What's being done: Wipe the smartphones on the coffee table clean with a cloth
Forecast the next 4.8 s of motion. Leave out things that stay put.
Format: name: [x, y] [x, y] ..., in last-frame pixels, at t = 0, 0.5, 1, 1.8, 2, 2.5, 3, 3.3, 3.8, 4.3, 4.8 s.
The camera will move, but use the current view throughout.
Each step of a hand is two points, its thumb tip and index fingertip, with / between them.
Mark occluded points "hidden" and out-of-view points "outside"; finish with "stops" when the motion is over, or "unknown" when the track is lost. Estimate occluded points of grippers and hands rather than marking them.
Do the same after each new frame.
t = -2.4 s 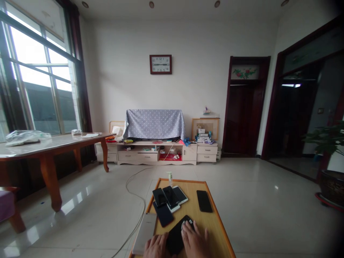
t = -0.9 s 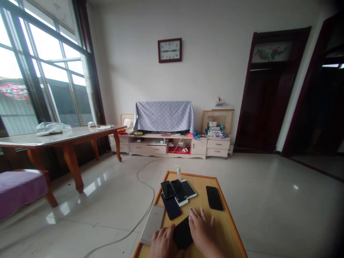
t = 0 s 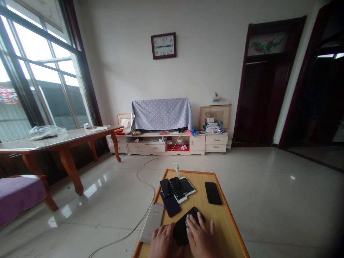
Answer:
small white cleaning cloth: [188, 220] [189, 225] [183, 232] [195, 224] [190, 228] [183, 230] [185, 224] [188, 217] [181, 218] [176, 219] [192, 207]
right hand: [188, 229]/[185, 220] [188, 234]/[185, 226] [182, 242]/[178, 237] [193, 234]/[190, 226] [190, 238]/[186, 230] [183, 240]/[179, 233] [185, 232]/[181, 225] [187, 226]/[183, 219] [183, 224]/[178, 219] [179, 226]/[173, 220] [192, 214]/[191, 206]

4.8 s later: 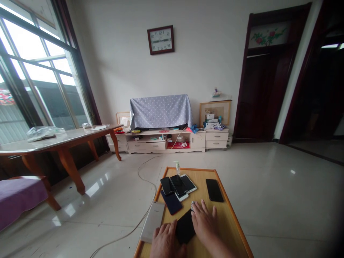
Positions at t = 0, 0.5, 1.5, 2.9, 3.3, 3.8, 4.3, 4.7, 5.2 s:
small white cleaning cloth: [193, 206] [201, 220] [200, 214] [191, 210] [181, 215] [189, 207] [197, 211] [189, 221] [192, 224]
right hand: [194, 213]/[192, 204] [201, 235]/[198, 222] [198, 224]/[199, 215] [189, 218]/[189, 209] [183, 222]/[179, 214] [189, 214]/[187, 207] [196, 219]/[195, 209] [191, 232]/[188, 221] [193, 236]/[189, 225]

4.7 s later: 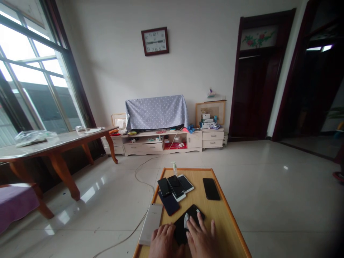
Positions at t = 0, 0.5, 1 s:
small white cleaning cloth: [187, 221] [190, 224] [188, 231]
right hand: [188, 232]/[185, 221] [191, 236]/[187, 225] [188, 245]/[185, 233]

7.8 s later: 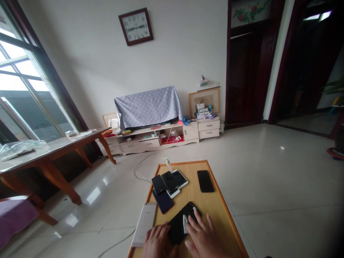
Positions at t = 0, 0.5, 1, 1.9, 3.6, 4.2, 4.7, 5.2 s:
small white cleaning cloth: [185, 224] [180, 230] [182, 225] [201, 211] [200, 215] [199, 219] [190, 213] [190, 208]
left hand: [171, 248]/[171, 228] [173, 247]/[171, 228] [173, 246]/[172, 227] [176, 247]/[174, 229] [182, 257]/[176, 230] [181, 250]/[175, 234] [176, 239]/[173, 233] [169, 229]/[171, 231]
right hand: [187, 241]/[183, 222] [183, 250]/[180, 229] [185, 246]/[182, 224] [206, 210]/[205, 214] [202, 212]/[200, 211] [201, 211]/[205, 218] [193, 213]/[192, 211] [194, 205]/[193, 210]

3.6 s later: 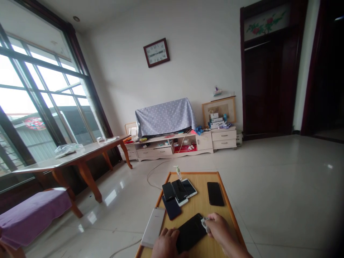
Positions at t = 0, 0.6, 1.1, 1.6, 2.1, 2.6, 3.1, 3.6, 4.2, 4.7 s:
black smartphone: [190, 232] [191, 231] [187, 228] [187, 224] [192, 229] [190, 230] [189, 225] stops
small white cleaning cloth: [205, 224] [203, 226] [194, 220] [194, 214] [204, 208] [198, 219] [193, 221] [194, 218] [185, 227] [184, 224]
left hand: outside/[181, 234] [184, 253]/[180, 237] [180, 242]/[178, 236] [174, 231]/[176, 233] [178, 222]/[178, 231] [186, 235]/[182, 230] [185, 256]/[180, 233] [184, 252]/[177, 231] [181, 249]/[179, 229] [180, 248]/[179, 229]
right hand: [206, 221]/[205, 220] [205, 219]/[208, 227] [196, 219]/[196, 219] [198, 212]/[198, 217] [210, 205]/[207, 207] [203, 218]/[202, 221] [198, 225]/[194, 215] [192, 233]/[191, 221] [185, 243]/[183, 226] [183, 243]/[180, 227]

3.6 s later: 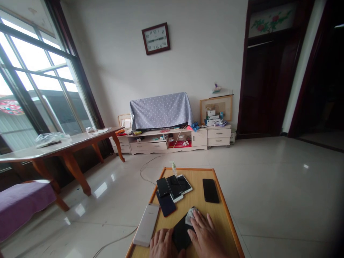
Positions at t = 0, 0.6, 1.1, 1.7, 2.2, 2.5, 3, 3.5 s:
small white cleaning cloth: [191, 216] [182, 226] [181, 224] [182, 222] [180, 223] [186, 219] [186, 223] [186, 216]
right hand: [189, 232]/[187, 220] [181, 244]/[179, 226] [180, 244]/[177, 226] [178, 236]/[178, 225] [179, 240]/[173, 232] [193, 219]/[186, 218] [192, 222]/[187, 226] [185, 226]/[182, 216]

